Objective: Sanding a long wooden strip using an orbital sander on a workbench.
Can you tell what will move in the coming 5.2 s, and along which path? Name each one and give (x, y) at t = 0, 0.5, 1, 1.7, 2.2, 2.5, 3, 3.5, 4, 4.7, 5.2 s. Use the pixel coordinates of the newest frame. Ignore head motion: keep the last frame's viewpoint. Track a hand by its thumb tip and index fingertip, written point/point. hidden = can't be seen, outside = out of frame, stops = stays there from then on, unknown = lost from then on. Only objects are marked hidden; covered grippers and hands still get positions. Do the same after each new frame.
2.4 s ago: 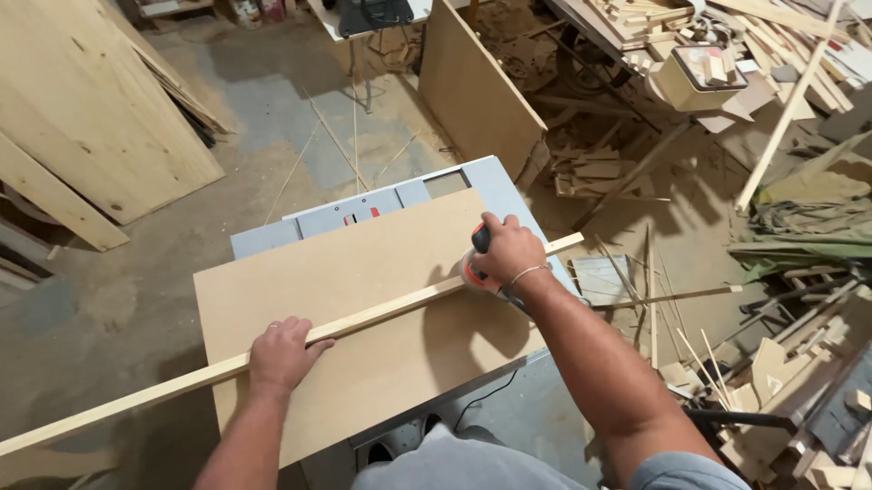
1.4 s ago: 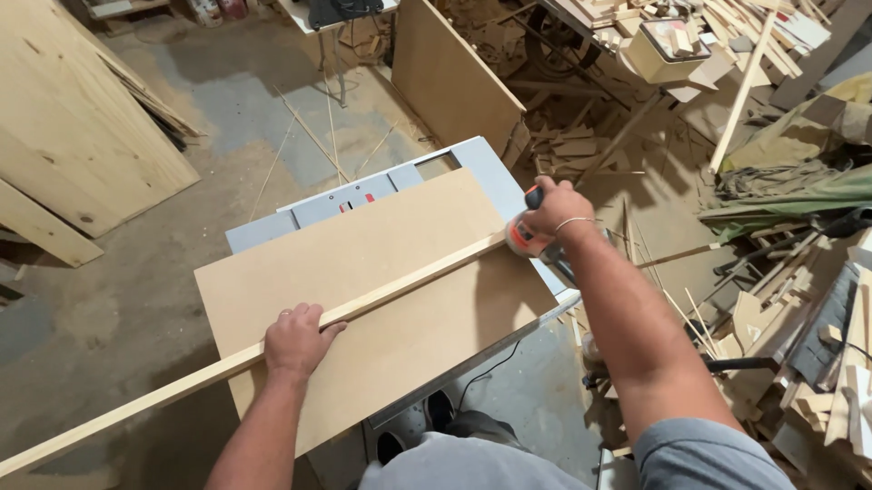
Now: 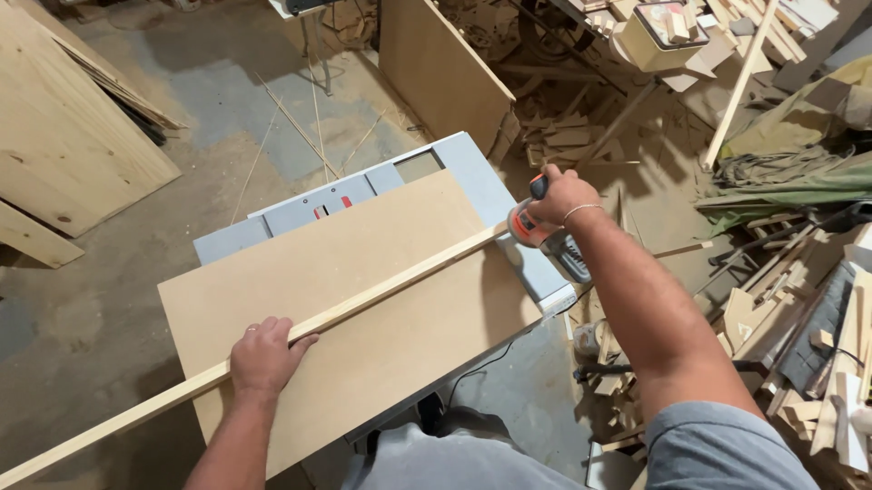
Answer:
orange and black orbital sander: (534, 219) (481, 245) (521, 308) (398, 282) (342, 315) (345, 308) (387, 282) (432, 250) (483, 224) (550, 198) (539, 204)
long thin wooden strip: (293, 333) (280, 338) (269, 341) (295, 350) (296, 349) (292, 352) (294, 353) (298, 350) (296, 352) (303, 348) (296, 351)
left hand: (317, 340)/(285, 340) (314, 340)/(283, 340) (314, 339)/(283, 339) (344, 339)/(317, 336) (318, 326)/(317, 330) (314, 328)/(317, 331) (340, 342)/(315, 337) stops
right hand: (529, 207)/(544, 174) (475, 238)/(484, 196) (511, 309)/(514, 261) (395, 287)/(396, 238) (337, 324)/(334, 269) (341, 318)/(338, 261) (384, 285)/(386, 233) (430, 248)/(434, 204) (480, 216)/(488, 180) (550, 183)/(565, 154) (537, 191)/(552, 159)

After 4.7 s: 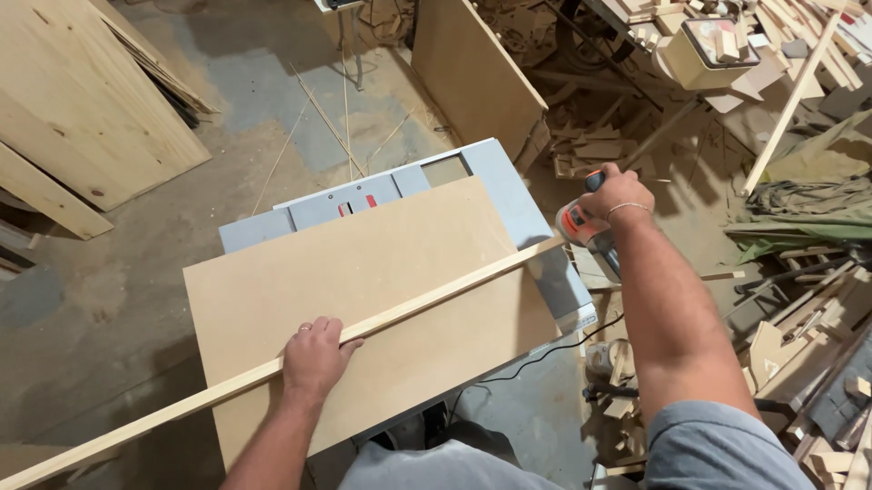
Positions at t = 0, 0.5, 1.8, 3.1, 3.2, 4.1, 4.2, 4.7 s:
orange and black orbital sander: (583, 215) (571, 220) (361, 316) (511, 236) (522, 234) (595, 208) stops
long thin wooden strip: (320, 346) (313, 348) (311, 348) (326, 342) (327, 340) (347, 334) stops
left hand: (362, 345)/(334, 339) (362, 344)/(335, 339) (335, 336)/(334, 331) (361, 343)/(334, 339) stops
right hand: (585, 199)/(603, 171) (572, 207)/(589, 175) (361, 325)/(357, 269) (510, 232)/(522, 192) (523, 228)/(535, 189) (596, 192)/(616, 163) stops

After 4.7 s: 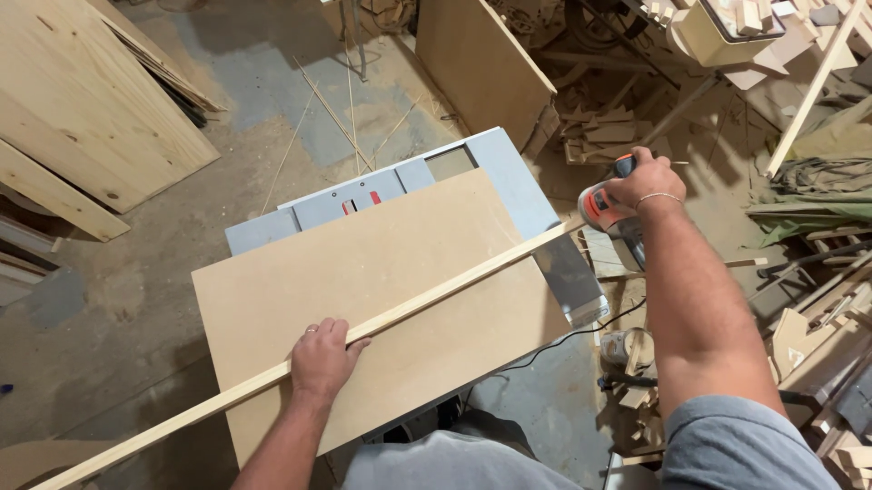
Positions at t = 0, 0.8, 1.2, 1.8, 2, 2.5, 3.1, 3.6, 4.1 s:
orange and black orbital sander: (608, 200) (541, 236) (484, 262) (383, 310) (382, 310) (390, 305) (415, 293) (478, 267) (447, 285)
long thin wooden strip: (354, 333) (321, 350) (317, 353) (312, 357) (312, 358) (343, 339) (422, 298) stops
left hand: (369, 344)/(341, 341) (366, 344)/(340, 340) (365, 345)/(340, 339) (341, 346)/(332, 339) (310, 377)/(297, 368) (255, 402)/(227, 401) (362, 340)/(339, 338) (278, 380)/(249, 379) (291, 372)/(258, 372)
right hand: (613, 185)/(634, 154) (539, 224)/(556, 183) (479, 255)/(488, 208) (379, 316)/(374, 262) (380, 317)/(377, 260) (388, 309)/(385, 256) (411, 296)/(413, 242) (475, 261)/(486, 214) (443, 281)/(451, 232)

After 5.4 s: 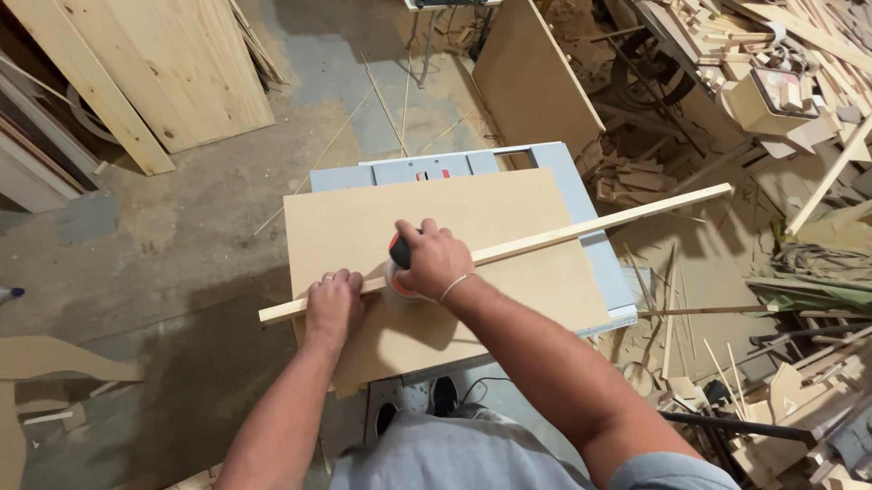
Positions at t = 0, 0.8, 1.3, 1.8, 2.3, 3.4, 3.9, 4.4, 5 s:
orange and black orbital sander: (402, 268) (533, 234) (533, 238) (443, 252) (404, 271) (576, 233) (607, 232) (515, 245) (404, 275)
long thin wooden strip: (497, 252) (508, 254) (508, 256) (510, 256) (508, 252) (522, 258) stops
left hand: (356, 295)/(355, 290) (380, 302)/(357, 293) (382, 302)/(359, 292) (376, 297)/(360, 293) (360, 298)/(359, 288) (384, 306)/(360, 295) (384, 307)/(361, 296) (383, 304)/(361, 295) (371, 302)/(360, 291)
right hand: (401, 276)/(400, 228) (529, 229)/(543, 190) (533, 232)/(544, 195) (442, 259)/(444, 209) (402, 281)/(400, 235) (575, 227)/(592, 192) (612, 222)/(628, 190) (512, 246)/(519, 202) (405, 284)/(399, 237)

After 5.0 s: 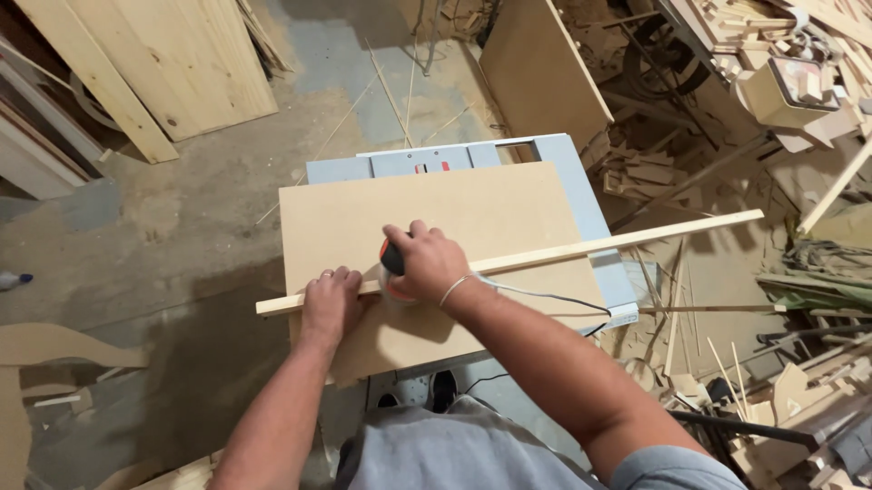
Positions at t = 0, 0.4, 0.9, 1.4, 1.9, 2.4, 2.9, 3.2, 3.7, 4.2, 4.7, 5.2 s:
orange and black orbital sander: (395, 272) (439, 265) (534, 238) (609, 225) (657, 210) (610, 220) (515, 238) (497, 247) (483, 248) (443, 267) (372, 289) (348, 304)
long thin wooden strip: (515, 260) (504, 255) (509, 257) (521, 255) (525, 259) (518, 255) (524, 250) (553, 237) (562, 225) (546, 231) (546, 233) (543, 239)
left hand: (364, 297)/(354, 287) (363, 296)/(351, 293) (376, 305)/(349, 296) (376, 306)/(350, 298) (376, 309)/(350, 300) (377, 307)/(353, 298) (398, 295)/(374, 286) (430, 275)/(417, 274) (387, 304)/(370, 299) (359, 313)/(340, 309) (351, 318)/(347, 303) (347, 324)/(340, 305)
right hand: (396, 282)/(390, 234) (436, 274)/(441, 224) (532, 239)/(549, 197) (611, 219)/(631, 184) (666, 194)/(689, 174) (612, 211)/(629, 178) (513, 237)/(524, 195) (497, 248)/(503, 204) (481, 252)/(489, 206) (443, 275)/(441, 225) (372, 302)/(363, 252) (349, 317)/(337, 268)

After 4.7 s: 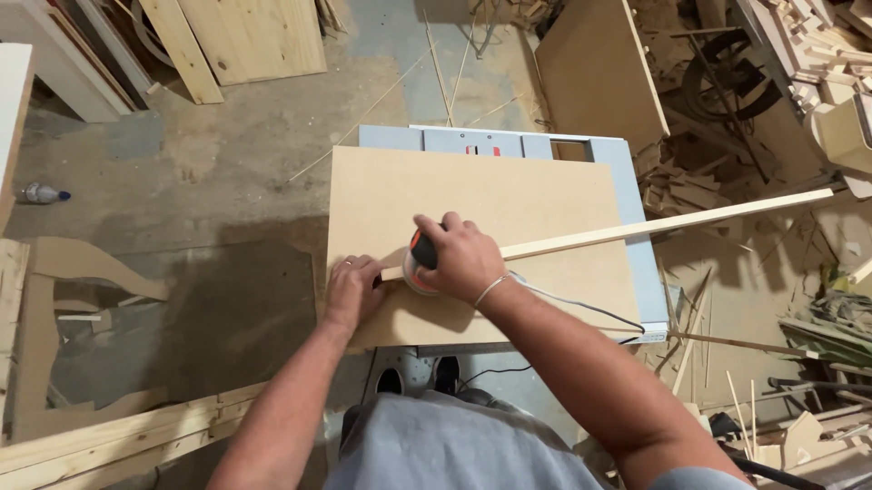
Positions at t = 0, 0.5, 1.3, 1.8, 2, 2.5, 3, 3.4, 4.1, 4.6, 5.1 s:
orange and black orbital sander: (424, 261) (399, 272) (461, 262) (571, 247) (578, 247) (500, 251) (411, 274) (410, 277) (460, 268) (449, 270) (432, 273)
long thin wooden strip: (604, 235) (599, 242) (613, 243) (615, 241) (611, 241) (612, 238) (603, 246) (604, 246) (618, 243) (626, 250) (625, 251)
left hand: (389, 288)/(388, 272) (383, 293)/(380, 273) (398, 295)/(390, 287) (402, 296)/(391, 288) (403, 296)/(393, 285) (402, 296)/(397, 276) (398, 297)/(393, 276) (400, 301)/(395, 281) (413, 292)/(408, 282) stops
right hand: (422, 275)/(421, 223) (398, 285)/(394, 235) (457, 275)/(466, 222) (570, 246)/(592, 203) (578, 245)/(596, 202) (498, 258)/(509, 209) (411, 291)/(409, 236) (409, 293)/(408, 239) (459, 281)/(464, 228) (448, 284)/(449, 233) (433, 287)/(432, 235)

